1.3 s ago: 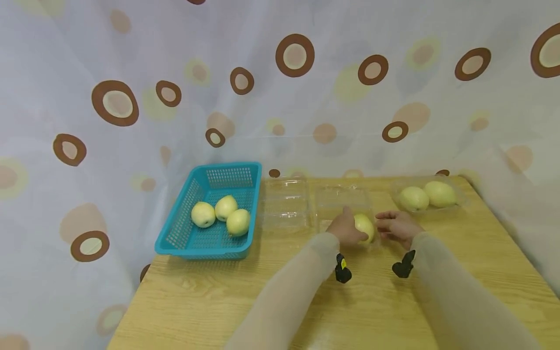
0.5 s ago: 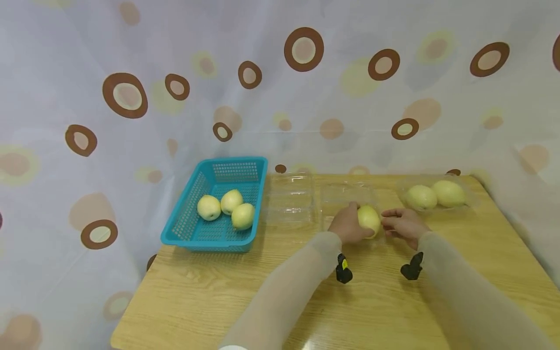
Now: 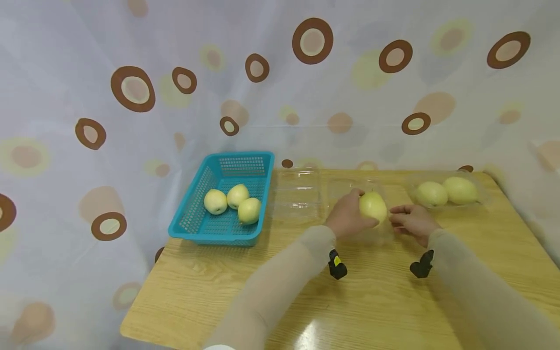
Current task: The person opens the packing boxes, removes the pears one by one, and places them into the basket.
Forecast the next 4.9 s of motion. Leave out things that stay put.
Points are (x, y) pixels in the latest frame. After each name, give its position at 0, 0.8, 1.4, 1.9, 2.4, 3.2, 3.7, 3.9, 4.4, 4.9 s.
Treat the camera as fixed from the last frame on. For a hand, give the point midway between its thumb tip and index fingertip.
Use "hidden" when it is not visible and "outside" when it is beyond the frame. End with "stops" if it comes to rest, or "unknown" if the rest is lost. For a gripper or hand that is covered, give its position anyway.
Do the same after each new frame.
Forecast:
yellow pear: (373, 209) (343, 188) (318, 176) (286, 165) (257, 169) (231, 193) (230, 198) (229, 200) (226, 213) (226, 213)
left hand: (374, 206) (345, 187) (321, 174) (292, 164) (266, 166) (241, 188) (241, 195) (239, 195) (247, 188) (304, 199)

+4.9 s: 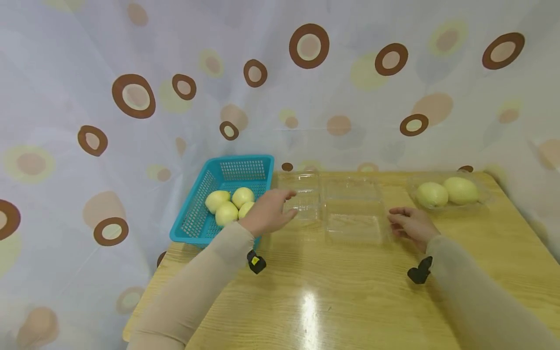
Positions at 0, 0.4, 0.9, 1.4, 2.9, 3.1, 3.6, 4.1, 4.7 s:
clear plastic clamshell box: (353, 211) (353, 205) (350, 204) stops
left hand: (303, 200) (334, 219) (341, 224) (341, 226) (386, 223) (400, 223) (432, 224) (448, 229) (448, 231)
right hand: (391, 210) (396, 205) (380, 217) (381, 215) (406, 206) (422, 201) (461, 191) (469, 190) (459, 186)

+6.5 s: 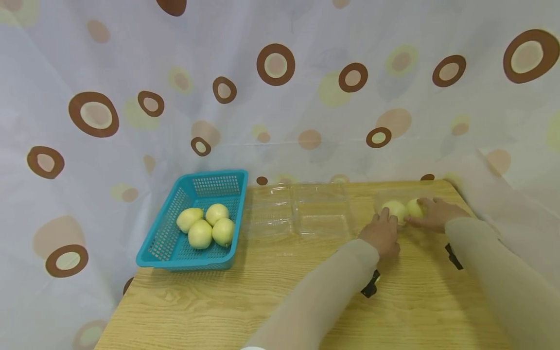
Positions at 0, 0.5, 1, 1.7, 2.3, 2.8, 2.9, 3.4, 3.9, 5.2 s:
clear plastic clamshell box: (408, 209) (407, 223) (402, 240) (396, 255) (394, 255) (392, 255) (391, 253) stops
yellow pear: (394, 212) (393, 225) (387, 243) (380, 254) (379, 252) (375, 251) (374, 249) stops
yellow pear: (418, 208) (419, 223) (415, 241) (411, 262) (411, 263) (408, 261) (407, 259) stops
left hand: (398, 232) (394, 241) (386, 258) (372, 257) (365, 259) (386, 274) (387, 273) (402, 278) stops
right hand: (414, 207) (411, 221) (406, 240) (402, 260) (409, 257) (409, 252) (409, 251) (421, 264) (419, 275) (420, 282)

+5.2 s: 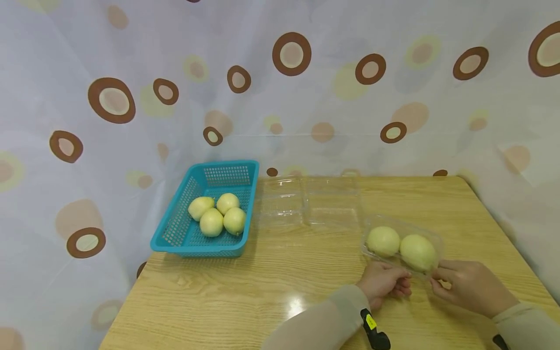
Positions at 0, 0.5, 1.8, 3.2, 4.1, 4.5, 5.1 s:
left hand: (412, 271) (412, 271) (411, 271) (412, 272) (408, 266) (401, 260) (398, 261)
right hand: (431, 278) (436, 277) (437, 277) (447, 268) (441, 273) (441, 272) (442, 268)

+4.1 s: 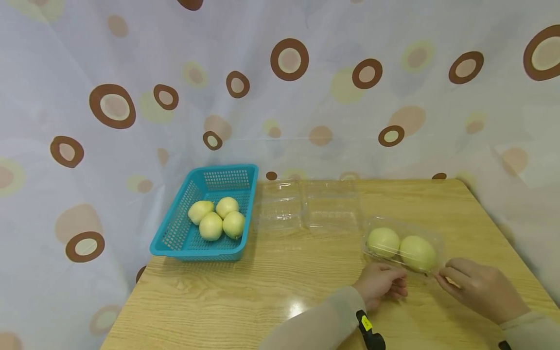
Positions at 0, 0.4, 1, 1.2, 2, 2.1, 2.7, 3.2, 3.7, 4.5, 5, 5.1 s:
clear plastic clamshell box: (403, 247) (403, 246) (402, 246) (403, 246) (407, 245) (407, 245) (409, 242) (414, 243) (416, 235) (410, 235) stops
yellow pear: (418, 254) (418, 253) (417, 253) (418, 253) (422, 253) (422, 254) (423, 252) (429, 257) (429, 253) (426, 250) stops
left hand: (408, 269) (401, 263) (398, 263) (400, 265) (402, 267) (403, 267) (407, 269) (411, 272) (411, 268) (407, 261) stops
right hand: (440, 276) (440, 275) (441, 271) (443, 271) (456, 250) (458, 247) (458, 230) (470, 228) (460, 222) (448, 235) (445, 241) (446, 244)

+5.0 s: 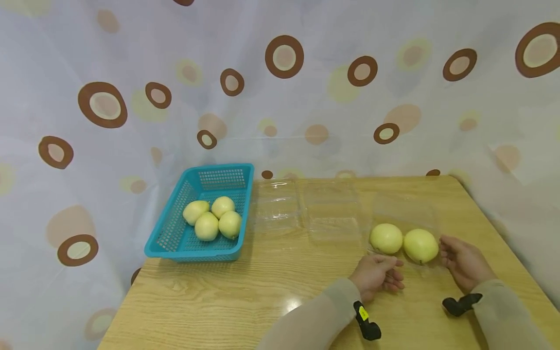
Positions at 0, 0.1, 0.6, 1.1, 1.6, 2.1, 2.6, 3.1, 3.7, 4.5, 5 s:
yellow pear: (386, 238) (385, 238) (386, 237) (387, 236) hidden hidden hidden hidden hidden (406, 232) (387, 227)
left hand: (402, 258) (403, 259) (403, 259) (412, 258) (412, 235) (406, 239) (402, 238) (401, 235) (402, 237) (405, 233) (390, 225)

